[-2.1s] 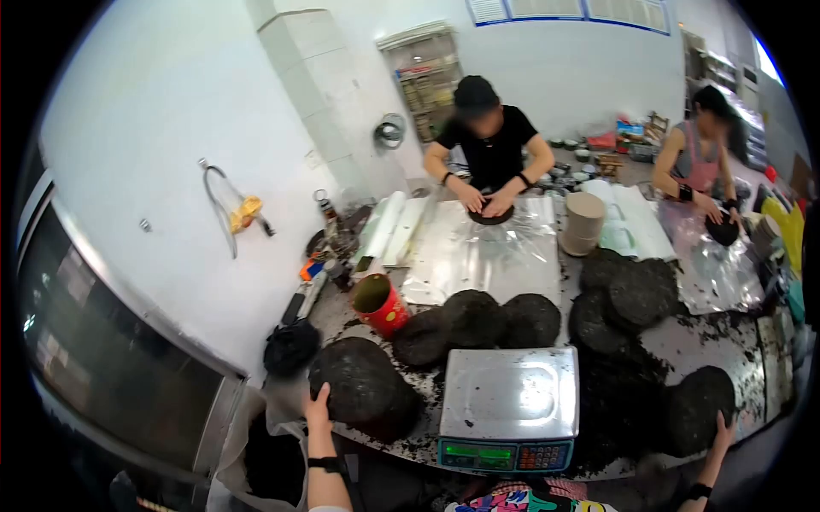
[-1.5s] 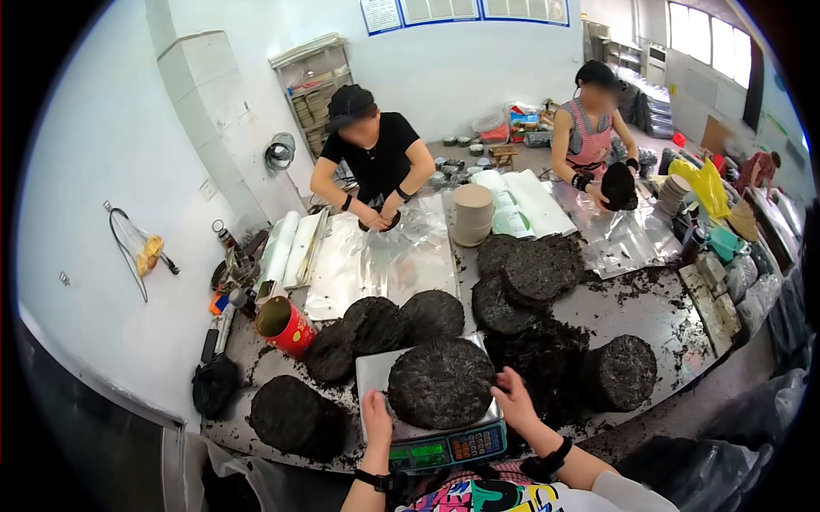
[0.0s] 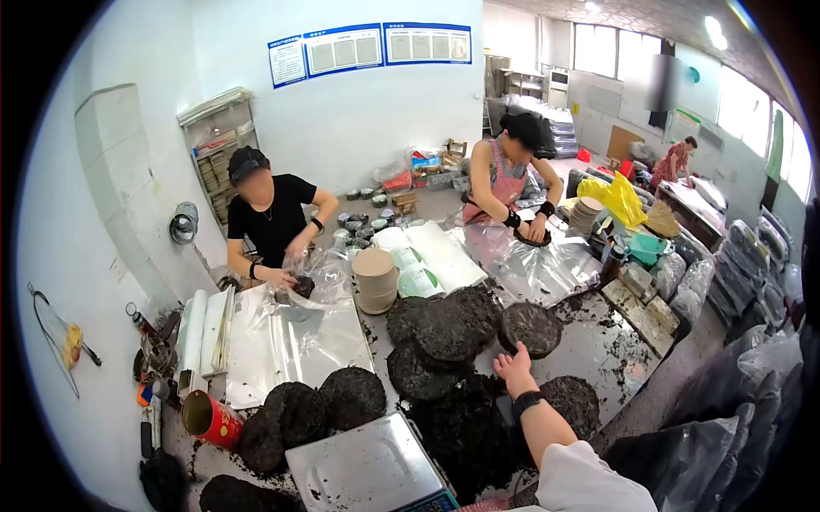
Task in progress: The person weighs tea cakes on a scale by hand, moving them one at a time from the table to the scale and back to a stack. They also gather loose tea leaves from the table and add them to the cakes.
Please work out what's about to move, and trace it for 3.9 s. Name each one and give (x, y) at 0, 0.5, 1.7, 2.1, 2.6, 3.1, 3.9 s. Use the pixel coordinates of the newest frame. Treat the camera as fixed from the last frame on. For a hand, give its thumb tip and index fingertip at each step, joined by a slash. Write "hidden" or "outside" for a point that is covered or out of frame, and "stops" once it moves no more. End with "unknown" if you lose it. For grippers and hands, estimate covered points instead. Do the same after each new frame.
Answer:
dark round tea cake: (234, 497) (239, 507) (372, 490) (374, 489) (416, 462) (413, 456) (425, 463)
dark round tea cake: (568, 406) (566, 407) (370, 480) (370, 481) (413, 454) (420, 467) (423, 457)
left hand: (215, 510)/(195, 508) outside outside (334, 497)/(312, 469) (380, 469)/(357, 449) (385, 467)/(366, 448) (385, 460)/(369, 446)
right hand: (518, 343)/(511, 348) (578, 404)/(593, 389) (470, 501)/(467, 501) (476, 492)/(477, 486) (444, 439)/(442, 432) (424, 424)/(420, 421) (466, 408)/(474, 410)

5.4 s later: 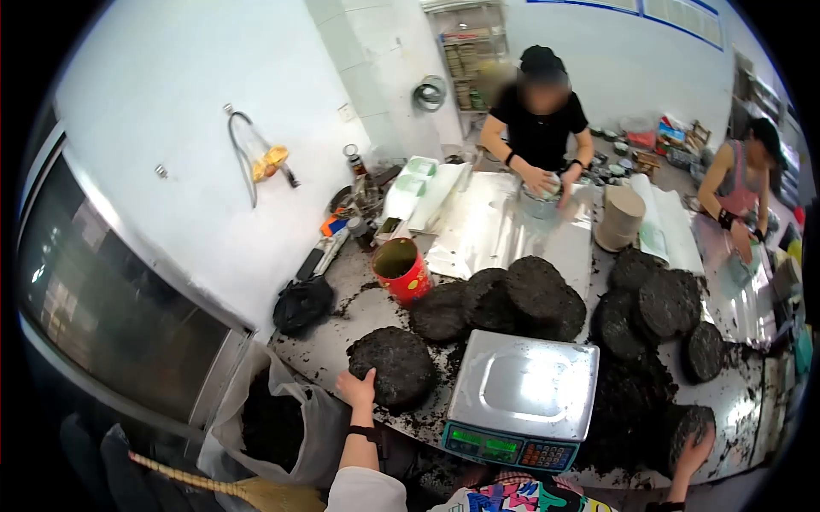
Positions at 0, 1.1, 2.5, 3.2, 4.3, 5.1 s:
dark round tea cake: (388, 364) (547, 393) (593, 396) hidden hidden hidden
dark round tea cake: (692, 438) (550, 386) (599, 391) (703, 331) stops
dark round tea cake: hidden (395, 364) (395, 364) (389, 363) (532, 380) (548, 387)
dark round tea cake: hidden (689, 438) (689, 438) (689, 438) (683, 409) (557, 382)
left hand: (372, 372)/(348, 372) (475, 382)/(469, 370) (516, 377)/(518, 369) (374, 373)/(356, 366) (500, 384)/(486, 372) (436, 385)/(439, 378)
right hand: (688, 437)/(702, 429) (602, 433)/(603, 425) (627, 399)/(633, 389) (594, 426)/(595, 413) (692, 425)/(701, 414) (584, 464)/(581, 461)

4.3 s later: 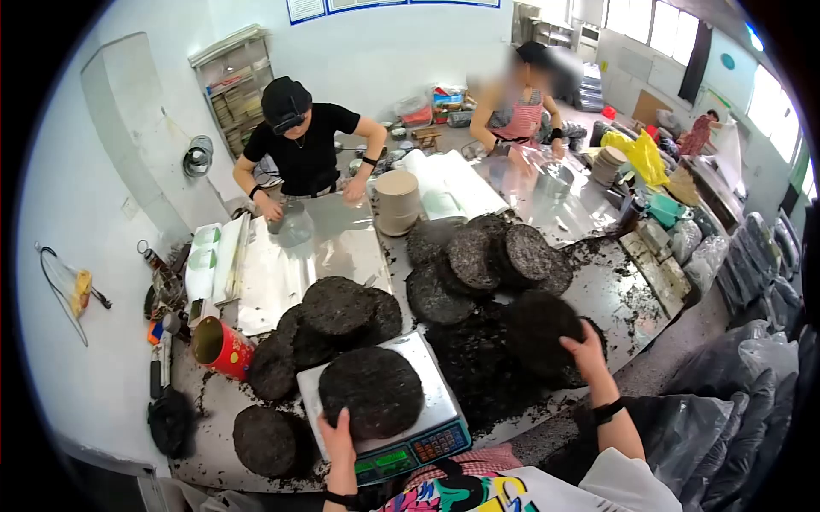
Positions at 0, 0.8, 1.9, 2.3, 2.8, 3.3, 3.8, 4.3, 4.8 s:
dark round tea cake: (370, 392) (389, 391) (388, 369) (293, 385) (264, 440) stops
dark round tea cake: (543, 333) (394, 382) (419, 386) (404, 382) (400, 383) (447, 380) (388, 388) (388, 388) (411, 370)
clump of loose tea leaves: hidden hidden hidden hidden hidden hidden (485, 340) (461, 347) (434, 375)
left hand: (344, 410)/(329, 405) (290, 441)/(291, 433) (361, 403)/(352, 386) (274, 414)/(261, 407) (261, 438)/(249, 430) (415, 390)/(387, 363) (328, 422)/(303, 407) (321, 418)/(309, 405) (399, 387)/(365, 368)
right hand: (560, 343)/(564, 329) (486, 427)/(482, 426) (437, 381)/(439, 349) (426, 377)/(436, 358) (487, 441)/(490, 437) (475, 378)/(466, 374) (484, 352)/(485, 336) (457, 353)/(455, 339) (440, 375)/(451, 355)

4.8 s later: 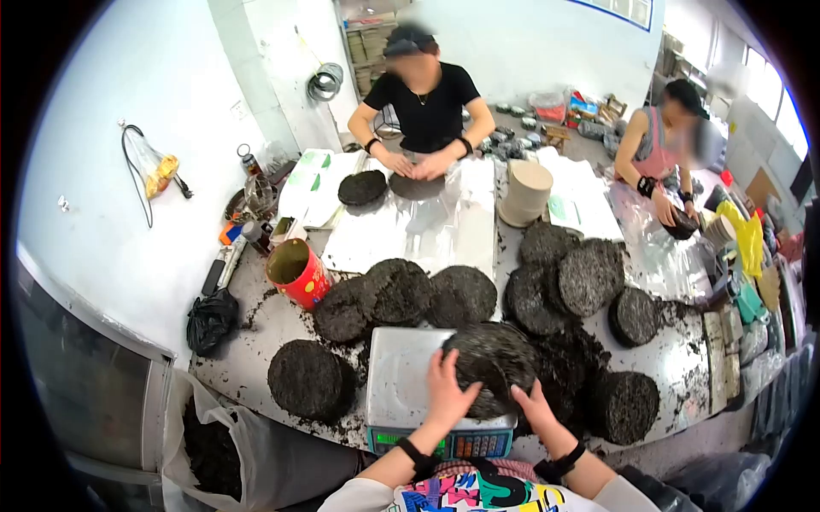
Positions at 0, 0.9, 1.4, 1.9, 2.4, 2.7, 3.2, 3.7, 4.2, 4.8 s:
dark round tea cake: (306, 378) (306, 378) (313, 377) (393, 369) (455, 379) (360, 368) (307, 377) (325, 382) stops
dark round tea cake: (491, 367) (448, 288) stops
dark round tea cake: (628, 406) (628, 406) (633, 405) (625, 404) (620, 394) (460, 379) (457, 375) (457, 375) (472, 376) (473, 378)
clump of loose tea leaves: hidden hidden hidden hidden hidden hidden hidden (562, 379) (512, 368) (481, 379)
left hand: (477, 382)/(453, 351) (281, 399)/(267, 392) (296, 386)/(270, 387) (353, 379)/(342, 376) (417, 384)/(404, 370) (329, 386)/(319, 389) (284, 397)/(279, 401) (361, 379)/(350, 365) (446, 399)/(425, 367) (444, 381)/(435, 347)
right hand: (517, 384)/(532, 367) (463, 299)/(466, 295) (609, 392)/(622, 374) (636, 415)/(652, 418) (642, 406)/(646, 393) (495, 436)/(492, 415) (537, 435)/(536, 432) (553, 392)/(564, 375) (523, 383)/(514, 368) (550, 390)/(558, 372)

